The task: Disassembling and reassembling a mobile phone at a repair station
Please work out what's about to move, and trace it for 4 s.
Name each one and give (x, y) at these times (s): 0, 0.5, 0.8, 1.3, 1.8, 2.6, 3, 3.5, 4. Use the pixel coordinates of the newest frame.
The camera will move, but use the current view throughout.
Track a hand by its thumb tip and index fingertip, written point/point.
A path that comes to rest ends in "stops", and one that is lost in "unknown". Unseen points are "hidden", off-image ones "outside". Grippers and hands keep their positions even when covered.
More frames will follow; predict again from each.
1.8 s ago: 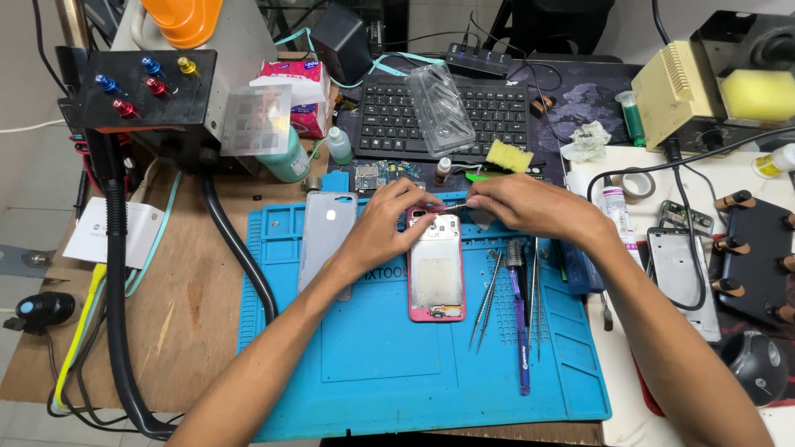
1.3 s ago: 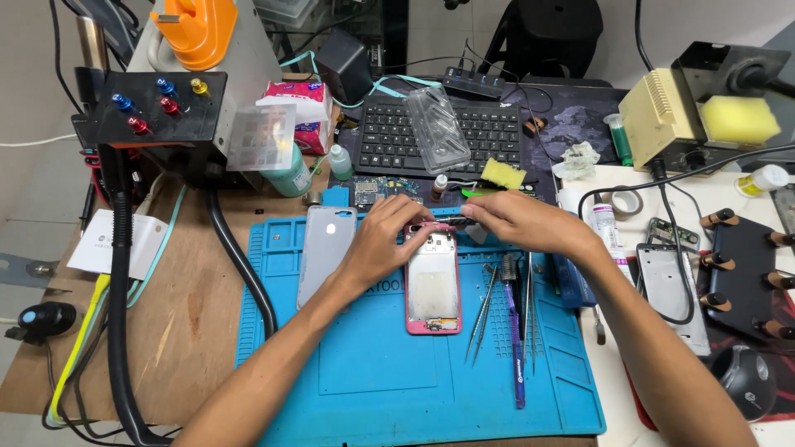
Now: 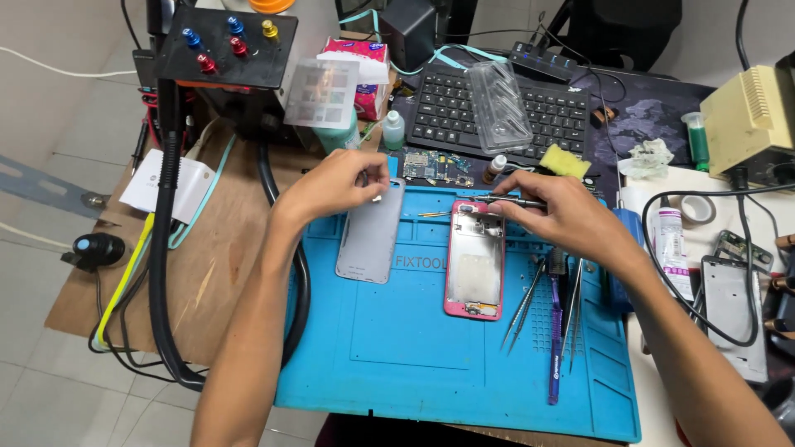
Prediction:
black precision screwdriver: (515, 201) (534, 197) (548, 194) (539, 196) (542, 195) (485, 219) (488, 206) (531, 178) (534, 181)
left hand: (383, 188)/(383, 189) (386, 184)/(392, 187) (466, 216)/(470, 209) (483, 244)/(490, 233) (484, 244)/(491, 233) (490, 250)/(484, 233) (486, 237)/(491, 226) stops
right hand: (498, 206)/(492, 197) (521, 205)/(513, 195) (542, 208)/(539, 195) (540, 207)/(539, 198) (536, 208)/(540, 199) (521, 209)/(500, 188) (504, 208)/(490, 196) (521, 194)/(523, 174) (519, 194)/(528, 178)

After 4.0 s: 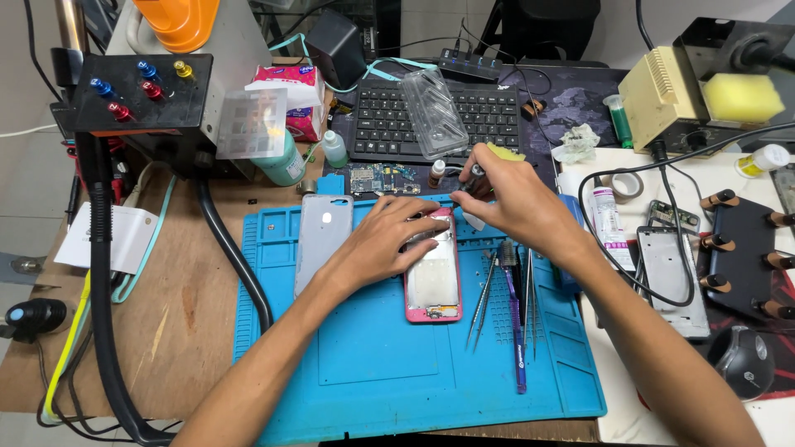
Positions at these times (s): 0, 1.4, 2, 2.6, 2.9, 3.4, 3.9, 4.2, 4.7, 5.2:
black precision screwdriver: (471, 181) (457, 190) (461, 197) (464, 205) stops
left hand: (436, 242)/(443, 231) (437, 241)/(442, 230) (440, 242)/(443, 234) (431, 230)/(441, 221) stops
right hand: (458, 195)/(465, 179) (456, 193)/(454, 182) (452, 198)/(453, 178) (459, 213)/(448, 191) (463, 207)/(455, 188) (454, 217)/(446, 192) (467, 222)/(446, 187) (459, 219)/(441, 178) (468, 217)/(447, 179) (458, 210)/(450, 190)

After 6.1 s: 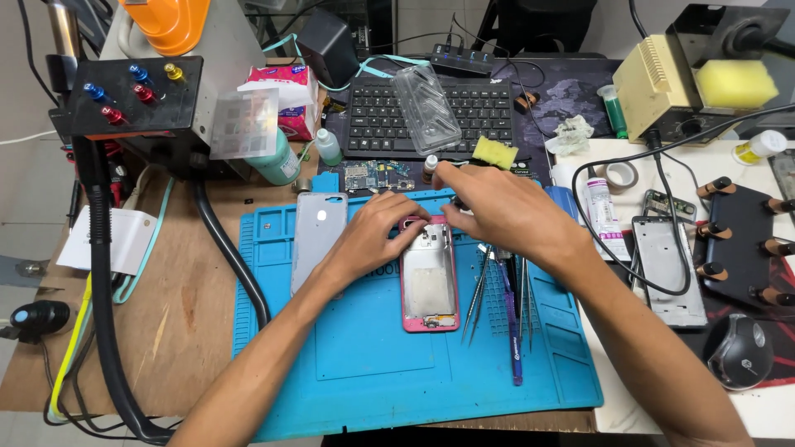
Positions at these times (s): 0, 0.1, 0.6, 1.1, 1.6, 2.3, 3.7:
black precision screwdriver: (456, 202) (455, 203) (447, 202) (456, 190) (463, 194) (440, 201) (410, 187)
left hand: (426, 223)/(428, 221) (425, 223)/(428, 221) (428, 225)/(430, 218) (385, 202)/(382, 202) (332, 207)/(317, 215) (419, 248)/(410, 214) (416, 242)/(406, 216)
right hand: (452, 207)/(436, 178) (452, 212)/(438, 176) (445, 212)/(422, 181) (451, 196)/(440, 175) (451, 203)/(443, 183) (430, 210)/(426, 199) (393, 200)/(401, 176)

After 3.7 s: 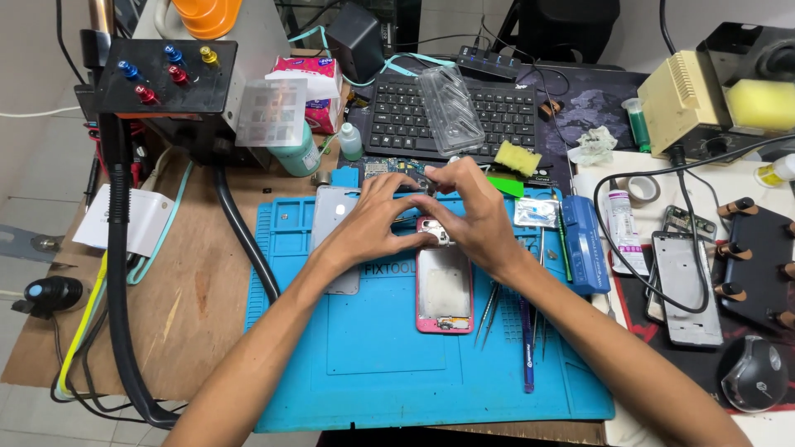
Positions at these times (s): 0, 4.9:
left hand: (434, 242)/(424, 215) (176, 14)/(268, 28)
right hand: (416, 199)/(427, 175) (434, 193)/(435, 181)

